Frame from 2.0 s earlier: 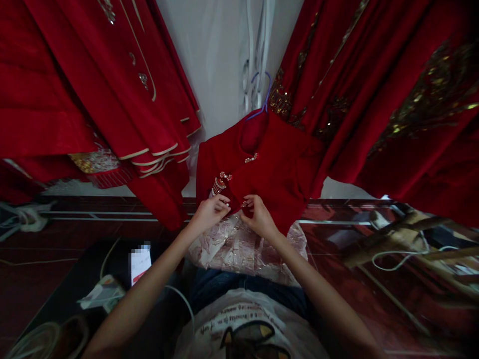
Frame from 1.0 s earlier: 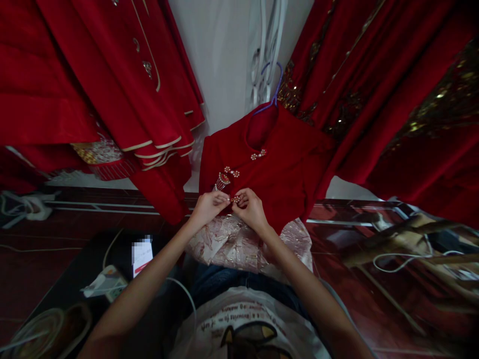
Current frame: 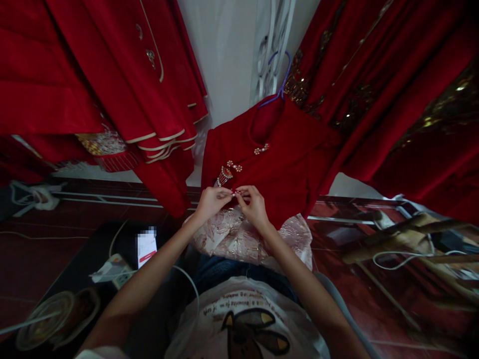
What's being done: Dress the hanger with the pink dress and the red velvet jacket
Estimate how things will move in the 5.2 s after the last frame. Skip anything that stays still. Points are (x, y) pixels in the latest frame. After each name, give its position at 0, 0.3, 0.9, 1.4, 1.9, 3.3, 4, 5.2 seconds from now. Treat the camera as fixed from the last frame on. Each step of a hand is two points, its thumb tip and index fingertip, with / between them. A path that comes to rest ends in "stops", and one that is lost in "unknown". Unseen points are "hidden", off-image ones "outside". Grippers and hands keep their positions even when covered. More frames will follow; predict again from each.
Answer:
red velvet jacket: (266, 165) (265, 164) (265, 163) (264, 163) (264, 162) (266, 155) (270, 157) (274, 125)
pink brocade dress: (249, 239) (249, 239) (249, 239) (249, 239) (249, 239) (249, 239) (249, 239) (251, 206)
left hand: (233, 198)/(233, 195) (222, 190)/(220, 184) (236, 199)/(236, 196) (238, 199)/(235, 197) (239, 187)/(236, 185) (251, 152)/(253, 151) (268, 152)/(267, 151) unknown
right hand: (238, 194)/(237, 191) (244, 201)/(242, 191) (243, 204)/(244, 195) (241, 204)/(243, 195) (245, 200)/(244, 195) (266, 174)/(262, 171) (275, 170)/(270, 166) (292, 147)/(313, 132)

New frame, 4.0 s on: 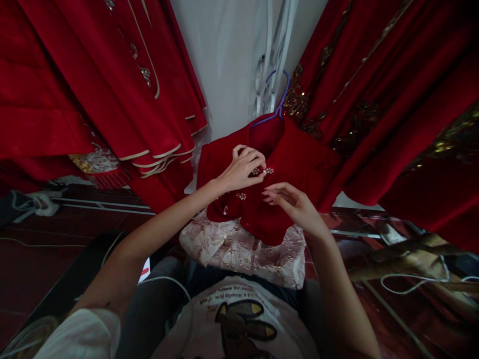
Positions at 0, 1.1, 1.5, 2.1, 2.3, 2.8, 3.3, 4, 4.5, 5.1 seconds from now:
red velvet jacket: (266, 182) (271, 146) (272, 147) (325, 232) stops
pink brocade dress: (241, 251) (248, 224) (250, 218) (249, 220) (249, 219) (253, 219) (251, 227) (253, 224) (256, 222) (252, 220)
right hand: (271, 196)/(267, 190) (291, 167)/(313, 152) (311, 147)/(327, 146) unknown

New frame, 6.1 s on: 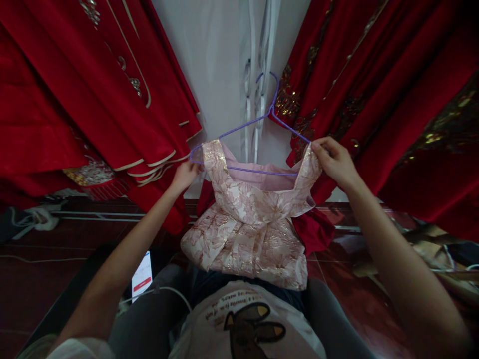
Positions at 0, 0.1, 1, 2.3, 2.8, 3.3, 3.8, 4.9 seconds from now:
red velvet jacket: (313, 228) (313, 228) (215, 171) (227, 167) (229, 164) (242, 163) (240, 165) (270, 179)
pink brocade dress: (251, 219) (251, 219) (251, 223) (248, 252) stops
left hand: (199, 162)/(202, 166) (208, 183)/(205, 178) (231, 125)/(226, 129) (228, 152)/(226, 153) (229, 153)/(227, 156) (236, 158)/(233, 161) (234, 158)/(231, 161) (253, 162)/(251, 170)

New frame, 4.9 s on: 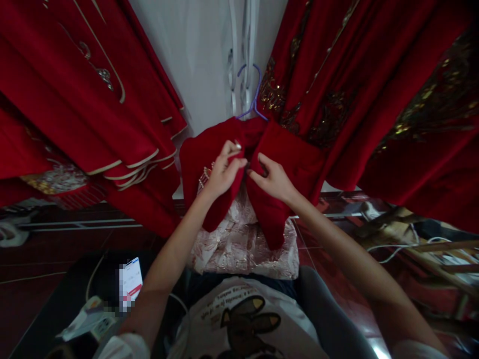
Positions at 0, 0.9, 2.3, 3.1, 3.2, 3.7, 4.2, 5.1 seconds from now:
left hand: (240, 157)/(239, 166) (240, 178)/(244, 172) (249, 173)/(246, 175) (234, 177)/(232, 179) (225, 176)/(223, 176) (219, 182)/(216, 178) (216, 181)/(216, 175) (215, 171)/(219, 173)
right hand: (250, 172)/(257, 172) (249, 170)/(254, 165) (252, 171)/(252, 160) (278, 187)/(283, 181) (285, 189)/(290, 181) (236, 196)/(233, 190) (225, 188)/(224, 178) (223, 177)/(223, 174)

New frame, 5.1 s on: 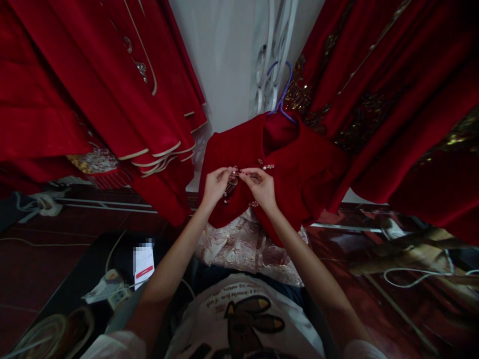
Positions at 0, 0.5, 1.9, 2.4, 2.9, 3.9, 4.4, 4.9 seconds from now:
left hand: (234, 168)/(236, 170) (237, 178)/(237, 172) (236, 212)/(233, 205) (241, 214)/(241, 204) (241, 210)/(240, 206) (240, 216)/(241, 206) (240, 212)/(241, 208) unknown
right hand: (241, 174)/(241, 171) (243, 173)/(241, 172) (255, 211)/(257, 201) (247, 211)/(248, 204) (245, 207)/(242, 204) (250, 212)/(248, 202) stops

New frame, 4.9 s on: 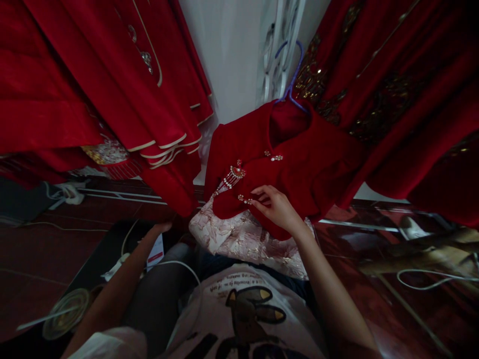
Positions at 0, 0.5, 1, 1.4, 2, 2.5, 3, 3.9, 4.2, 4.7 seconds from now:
red velvet jacket: (275, 173) (275, 172) (276, 171) (277, 172) (277, 173) (279, 172) (282, 170) (280, 172) (278, 176) (282, 133)
right hand: (253, 201)/(252, 195) (259, 198)/(257, 192) (261, 202)/(258, 197) (256, 204)/(254, 198) (265, 212)/(265, 211) (266, 207)/(264, 202) (268, 204)/(264, 196) (303, 132)/(299, 130) (281, 115)/(282, 108) (303, 152)/(325, 143)

